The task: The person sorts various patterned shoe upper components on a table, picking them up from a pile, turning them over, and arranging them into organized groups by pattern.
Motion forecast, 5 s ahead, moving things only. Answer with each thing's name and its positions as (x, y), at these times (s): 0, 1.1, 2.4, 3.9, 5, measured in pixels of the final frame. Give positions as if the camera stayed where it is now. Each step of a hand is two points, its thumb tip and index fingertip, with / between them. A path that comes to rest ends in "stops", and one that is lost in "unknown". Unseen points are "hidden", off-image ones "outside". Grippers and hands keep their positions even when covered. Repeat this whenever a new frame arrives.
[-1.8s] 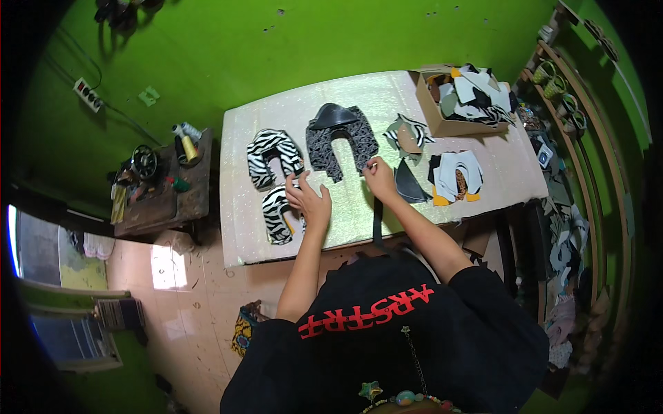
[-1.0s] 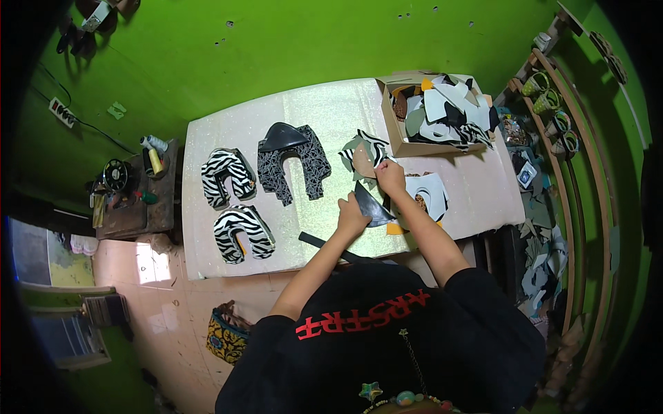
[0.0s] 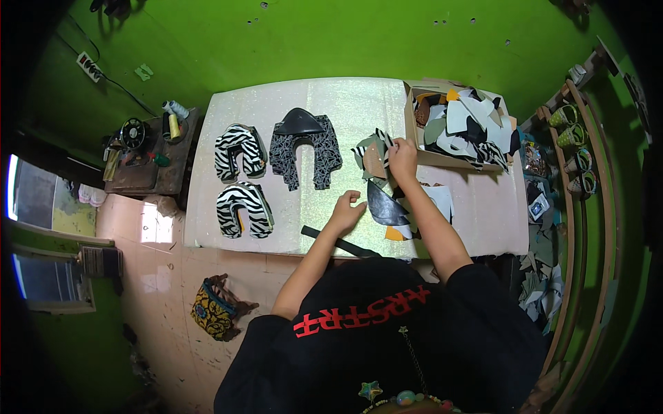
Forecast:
small zebra-print toe piece: (384, 143) (242, 192) (244, 193) (239, 194) (239, 194)
left hand: (365, 204)/(358, 193) (234, 195)/(232, 193) (243, 212)/(222, 193) (379, 187)/(366, 161) (441, 174)/(440, 152)
right hand: (394, 146)/(395, 141) (257, 189)/(260, 184) (256, 192)/(277, 198) (443, 175)/(453, 170) (490, 153)/(493, 146)

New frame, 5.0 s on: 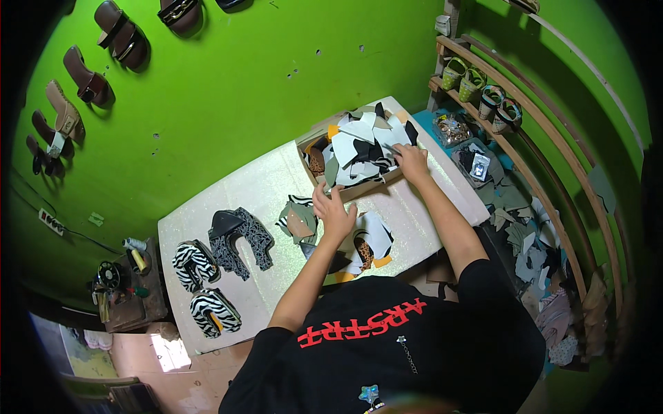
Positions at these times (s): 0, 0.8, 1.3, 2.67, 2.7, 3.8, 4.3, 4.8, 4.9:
small zebra-print toe piece: (381, 164) (315, 191) (302, 211) hidden hidden hidden hidden hidden hidden
zebra-print U-shaped upper: hidden hidden hidden (336, 152) (334, 151) (273, 225) (322, 213) (339, 214) (335, 214)
zebra-print U-shaped upper: hidden hidden hidden hidden hidden hidden (379, 152) (367, 135) (354, 135)
left hand: (353, 205)/(341, 188) (316, 193)/(308, 180) (294, 212)/(286, 211) (323, 163)/(320, 154) (320, 162)/(315, 152) (254, 223)/(248, 219) (321, 211)/(323, 210) (332, 208)/(333, 206) (325, 208)/(326, 207)
right hand: (394, 157)/(394, 149) (323, 201)/(321, 179) (371, 173)/(385, 158) (397, 149)/(404, 138) (394, 151)/(402, 139) (370, 169)/(370, 152) (389, 154)/(390, 149) (376, 134)/(375, 127) (363, 134)/(363, 125)

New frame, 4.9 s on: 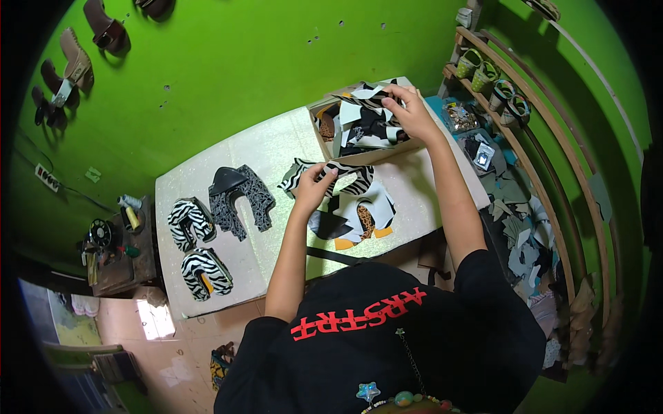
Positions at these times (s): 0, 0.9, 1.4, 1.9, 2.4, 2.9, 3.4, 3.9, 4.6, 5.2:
small zebra-print toe piece: hidden hidden (306, 172) (306, 172) (306, 172) (306, 172) (301, 173) (298, 172) (197, 258) (203, 258)
zebra-print U-shaped upper: (344, 176) (210, 239) (198, 272) (199, 272) (195, 272) (199, 271) (199, 271) (199, 271) (199, 271) hidden
zebra-print U-shaped upper: (371, 101) (294, 225) (295, 220) (295, 220) (295, 220) (287, 217) (300, 216) (294, 220) stops
left hand: (334, 171)/(334, 170) (207, 236)/(209, 228) (199, 279)/(196, 273) (201, 278)/(194, 276) (200, 268)/(184, 260) (253, 235)/(240, 221) (300, 220)/(293, 209) (270, 223)/(260, 212) (194, 266)/(190, 265) (198, 266)/(189, 264)
right hand: (381, 100)/(381, 93) (262, 215)/(264, 202) (221, 260)/(224, 253) (222, 264)/(226, 255) (224, 258)/(229, 247) (287, 212)/(294, 203) (308, 182)/(318, 183) (286, 178)/(294, 176) (203, 258)/(207, 251) (207, 258)/(216, 251)

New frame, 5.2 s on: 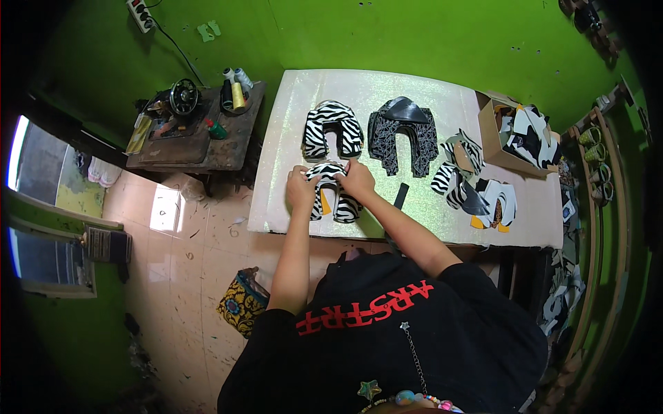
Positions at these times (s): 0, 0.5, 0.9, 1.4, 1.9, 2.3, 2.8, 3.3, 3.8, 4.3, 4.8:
zebra-print U-shaped upper: (449, 182) (449, 182) (444, 178) (452, 172) (426, 152) (358, 131) (333, 126) (330, 121) (328, 119) (329, 120) (337, 123)
left hand: (318, 179)/(305, 173) (337, 164)/(331, 155) (419, 175)/(415, 168) (443, 172)/(436, 156) (417, 153)/(413, 144) (337, 135)/(331, 129) (312, 133)/(304, 130) (323, 135)/(322, 123) (320, 134)/(318, 117) (320, 135)/(318, 117) (333, 136)/(325, 114)
right hand: (335, 175)/(350, 172) (383, 166)/(389, 166) (458, 171)/(468, 177) (452, 178)/(458, 175) (434, 157)/(429, 148) (372, 131)/(378, 114) (345, 126)/(354, 123) (343, 126)/(348, 120) (343, 124)/(342, 118) (343, 127)/(341, 120) (371, 132)/(368, 122)

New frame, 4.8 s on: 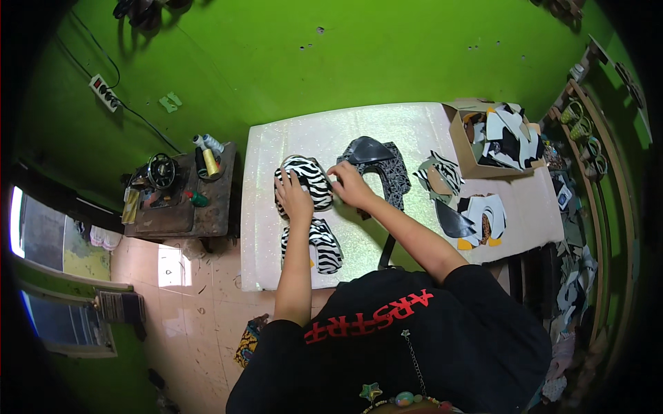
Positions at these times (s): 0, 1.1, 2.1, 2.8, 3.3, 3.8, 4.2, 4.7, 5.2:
small zebra-print toe piece: (443, 169) (440, 169) (419, 171) (378, 180) (313, 179) (293, 170) (296, 169) stops
left hand: (303, 191)/(291, 172) (433, 207)/(430, 194) (412, 178)/(414, 181) (378, 185)/(361, 167) (304, 186)/(300, 180) (285, 181)/(280, 177) (298, 185)/(273, 169) stops
right hand: (337, 182)/(332, 173) (450, 185)/(454, 175) (418, 183)/(419, 174) (418, 176)/(428, 165) (328, 176)/(334, 172) (308, 174)/(314, 167) (311, 171)/(321, 159) (309, 172)/(329, 173) (307, 171)/(327, 171)

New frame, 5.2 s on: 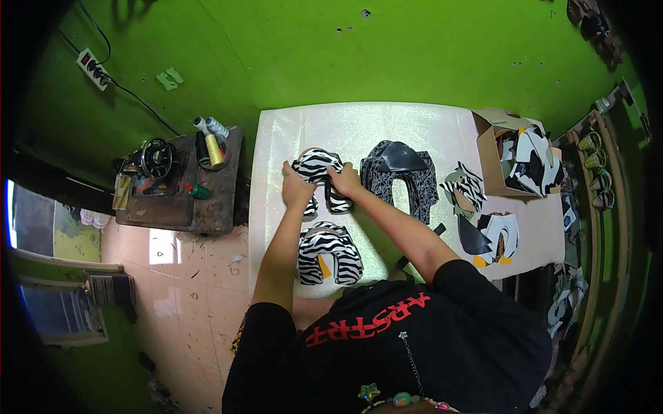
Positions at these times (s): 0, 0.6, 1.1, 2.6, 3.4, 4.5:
left hand: (314, 187)/(284, 163) (314, 188)/(282, 159) (313, 186)/(281, 156) (322, 253)/(283, 229) (317, 254)/(281, 233) (389, 202)/(356, 183)
right hand: (326, 168)/(346, 168) (326, 188)/(348, 173) (324, 185)/(347, 167) (340, 240)/(358, 214) (329, 250)/(346, 239) (406, 189)/(430, 174)

